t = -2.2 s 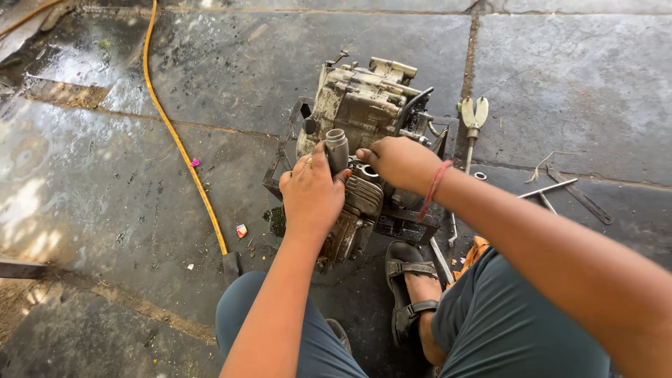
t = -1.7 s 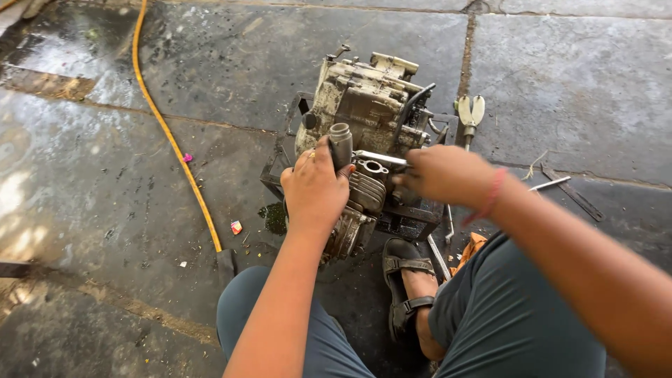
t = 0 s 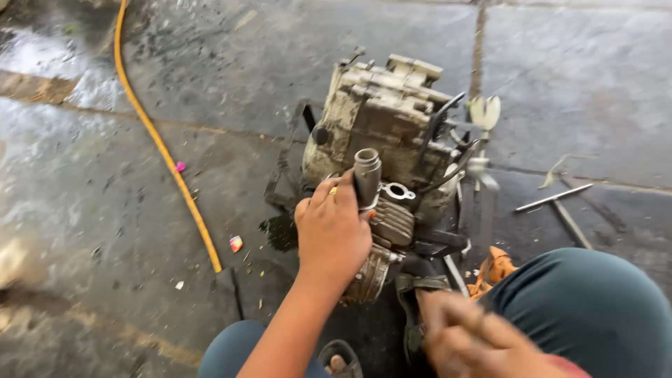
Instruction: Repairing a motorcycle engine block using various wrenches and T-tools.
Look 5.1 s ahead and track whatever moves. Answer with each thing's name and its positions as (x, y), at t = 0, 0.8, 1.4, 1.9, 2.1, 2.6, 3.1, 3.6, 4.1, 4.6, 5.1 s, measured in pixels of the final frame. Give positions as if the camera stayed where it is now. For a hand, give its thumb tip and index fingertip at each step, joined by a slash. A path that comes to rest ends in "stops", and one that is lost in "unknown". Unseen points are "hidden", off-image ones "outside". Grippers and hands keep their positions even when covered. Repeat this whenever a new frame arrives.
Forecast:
long silver double-ended ring spanner: hidden (522, 248) (458, 203) (449, 208) (422, 232) (433, 228) (448, 188) (445, 180) (449, 189) (451, 210) (436, 191)
left hand: (366, 209)/(350, 170) (383, 202)/(345, 161) (377, 198)/(347, 175) (369, 197)/(343, 174) (359, 195)/(344, 171) (358, 193)/(342, 165) (366, 189)/(346, 170) (365, 190)/(345, 167) (354, 195)/(342, 165) (358, 196)/(343, 165) (361, 190)/(343, 167)

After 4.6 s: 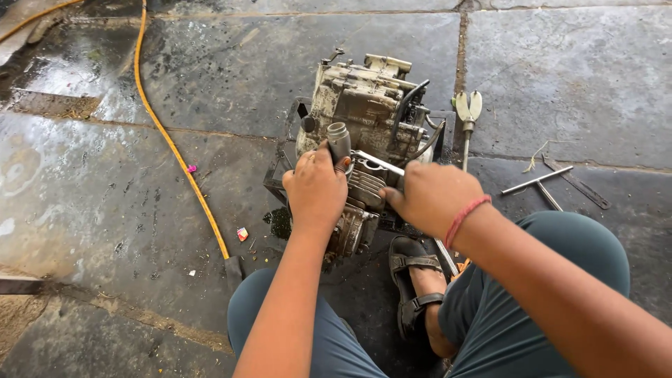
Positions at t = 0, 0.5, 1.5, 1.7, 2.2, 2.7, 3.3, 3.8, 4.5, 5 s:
long silver double-ended ring spanner: (412, 175) (404, 165) (400, 136) (396, 136) (415, 137) (418, 168) (414, 152) (404, 142) (408, 147) (409, 153)
left hand: (337, 172)/(324, 146) (339, 166)/(325, 148) (333, 153)/(326, 144) (334, 152)/(325, 145) (335, 166)/(325, 149) (337, 162)/(324, 150) (354, 165)/(327, 146) stops
right hand: (386, 194)/(422, 189) (376, 154)/(382, 172) (369, 145)/(387, 152) (365, 147)/(387, 155) (365, 142)/(388, 150) (379, 158)/(403, 173) (392, 139)/(415, 166) (384, 140)/(411, 151) (384, 145)/(413, 157) (383, 145)/(415, 162)

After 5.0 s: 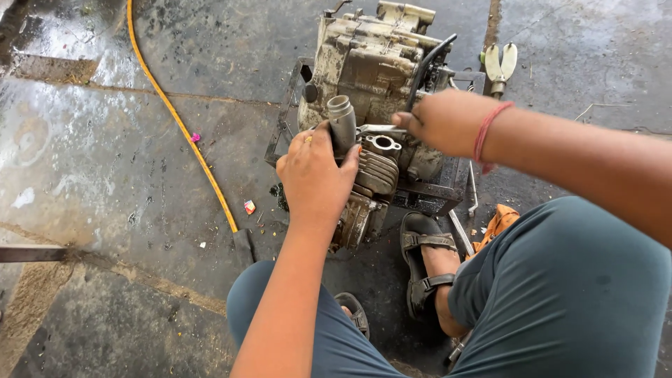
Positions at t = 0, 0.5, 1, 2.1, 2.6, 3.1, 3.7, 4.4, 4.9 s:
long silver double-ended ring spanner: (425, 129) (372, 190) (439, 163) (430, 137) (439, 135) (422, 131) (430, 157) (464, 150) (454, 151)
left hand: (356, 148)/(326, 125) (345, 146)/(322, 124) (347, 146)/(327, 128) (345, 149)/(324, 135) (351, 141)/(331, 136) (356, 138)/(335, 131) (359, 134)/(336, 126) (358, 135)/(333, 129) (354, 137)/(328, 130)
right hand: (393, 120)/(433, 139) (361, 177)/(366, 191) (447, 139)/(436, 196) (404, 138)/(432, 143) (412, 131)/(434, 141) (395, 125)/(415, 131) (402, 143)/(429, 174) (448, 138)/(416, 110) (426, 137)/(401, 122)

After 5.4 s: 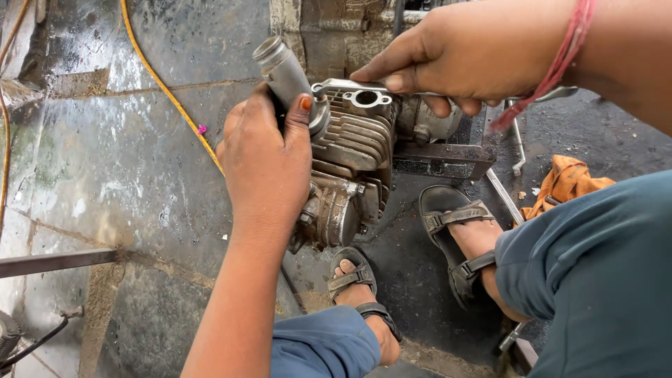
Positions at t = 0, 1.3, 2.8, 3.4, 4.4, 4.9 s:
long silver double-ended ring spanner: (446, 93) (435, 51) (412, 55) (371, 138) (412, 38) (412, 34)
left hand: (303, 100)/(270, 91) (294, 102)/(269, 95) (291, 100)/(273, 99) (285, 101)/(262, 93) (287, 109)/(273, 99) (285, 107)/(271, 97)
right hand: (384, 88)/(361, 75) (399, 32)/(472, 78) (369, 55)/(426, 65) (362, 119)/(370, 153) (376, 45)/(425, 41) (372, 36)/(411, 31)

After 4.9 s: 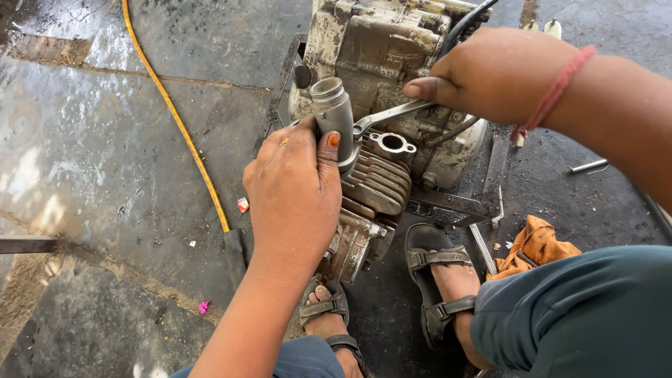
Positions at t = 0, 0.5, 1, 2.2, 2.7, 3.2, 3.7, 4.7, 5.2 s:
long silver double-ended ring spanner: (446, 97) (451, 151) (450, 157) (444, 105) (447, 153) (462, 152) (375, 231) (449, 117) (453, 142)
left hand: (334, 138)/(315, 124) (332, 147)/(314, 127) (309, 153)/(299, 125) (312, 148)/(300, 121) (311, 149)/(300, 123) (302, 163)/(288, 127) (306, 157)/(295, 125) (348, 112)/(312, 104) (363, 156)/(312, 106)
right hand: (414, 90)/(442, 92) (423, 152)/(461, 175) (472, 146)/(430, 220) (438, 124)/(383, 111) (421, 162)/(387, 123) (486, 167)/(494, 191) (350, 231)/(343, 266) (421, 88)/(455, 146) (409, 120)/(458, 157)

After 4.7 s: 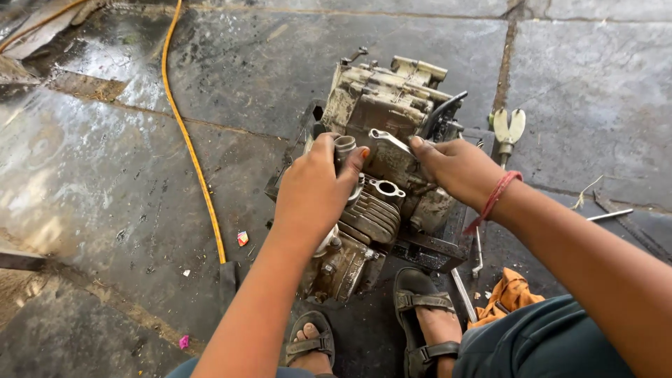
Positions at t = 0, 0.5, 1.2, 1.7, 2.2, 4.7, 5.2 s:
long silver double-ended ring spanner: (436, 163) (440, 181) (434, 197) (435, 196) (346, 307) outside hidden
left hand: (365, 150)/(337, 142) (370, 184)/(335, 144) (361, 206)/(342, 178) (360, 187)/(344, 173) (341, 180)/(336, 162) (363, 190)/(337, 179) (377, 203)/(351, 186)
right hand: (417, 140)/(440, 185) (407, 162)/(442, 194) (403, 181)/(428, 202) (436, 196)/(432, 210) (450, 231)/(453, 258) unknown

